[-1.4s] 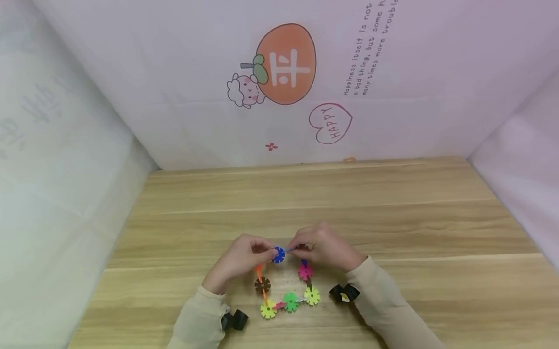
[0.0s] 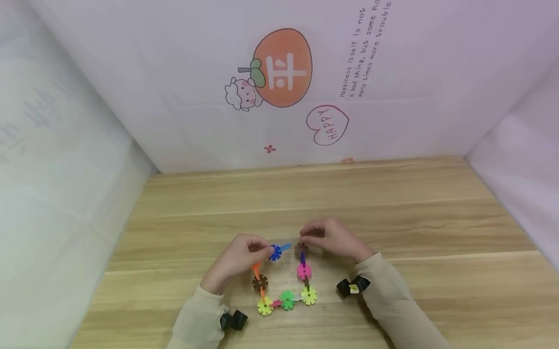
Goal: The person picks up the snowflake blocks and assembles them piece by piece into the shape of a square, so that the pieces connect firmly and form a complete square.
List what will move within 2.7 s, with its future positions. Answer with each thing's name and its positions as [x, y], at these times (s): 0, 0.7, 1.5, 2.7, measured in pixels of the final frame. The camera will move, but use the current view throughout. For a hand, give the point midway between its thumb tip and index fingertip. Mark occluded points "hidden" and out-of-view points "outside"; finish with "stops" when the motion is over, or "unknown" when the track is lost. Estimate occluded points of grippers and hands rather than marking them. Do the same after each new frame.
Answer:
right hand: [306, 239] [306, 250] [302, 251] [308, 245]

